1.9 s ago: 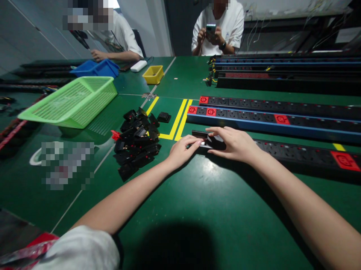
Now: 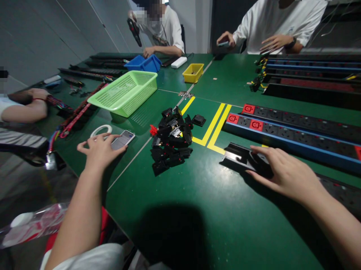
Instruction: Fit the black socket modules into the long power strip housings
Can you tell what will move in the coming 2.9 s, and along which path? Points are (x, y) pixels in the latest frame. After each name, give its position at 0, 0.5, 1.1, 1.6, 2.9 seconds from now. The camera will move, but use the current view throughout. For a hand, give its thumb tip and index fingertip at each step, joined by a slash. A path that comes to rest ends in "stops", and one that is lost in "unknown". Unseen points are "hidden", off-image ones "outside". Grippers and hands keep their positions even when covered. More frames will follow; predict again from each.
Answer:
smartphone: (122, 140) (122, 141) (121, 142) hidden (132, 135)
left hand: (127, 144)/(120, 138) (127, 144)/(120, 140) (126, 146)/(95, 143) unknown

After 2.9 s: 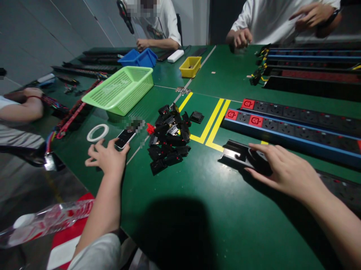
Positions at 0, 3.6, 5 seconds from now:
smartphone: (128, 134) (159, 136) (159, 136)
black socket module: (197, 117) (197, 117) (210, 131)
left hand: (127, 142)/(119, 141) (187, 115)/(181, 104) (216, 138)/(211, 123)
right hand: (250, 169)/(251, 146) (250, 170)/(250, 148) (249, 170)/(244, 158)

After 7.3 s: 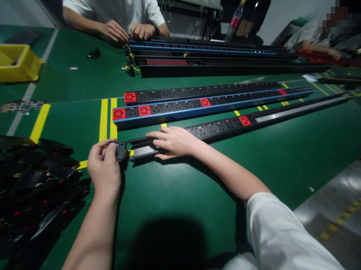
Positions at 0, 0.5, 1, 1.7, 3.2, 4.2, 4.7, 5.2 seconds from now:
black socket module: (117, 151) (124, 152) (123, 152) (127, 150) (133, 147) hidden hidden hidden
left hand: (114, 144)/(116, 139) (119, 145)/(124, 140) (118, 145)/(122, 141) (128, 145)/(127, 137) (121, 141)/(117, 142) (12, 128)/(19, 122) (47, 138)/(45, 130) unknown
right hand: (157, 155)/(157, 145) (156, 155)/(157, 145) (156, 155)/(158, 145) (156, 155)/(153, 143) (156, 156)/(140, 142) (154, 157)/(159, 145) (154, 157)/(159, 144) (156, 156)/(154, 138)

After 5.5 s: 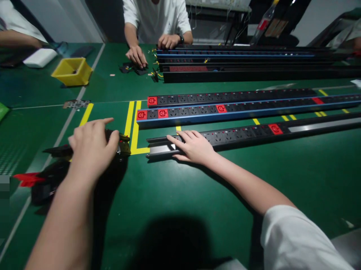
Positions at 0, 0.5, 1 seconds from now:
left hand: (119, 133)/(112, 121) (135, 151)/(125, 135) (137, 150)/(132, 135)

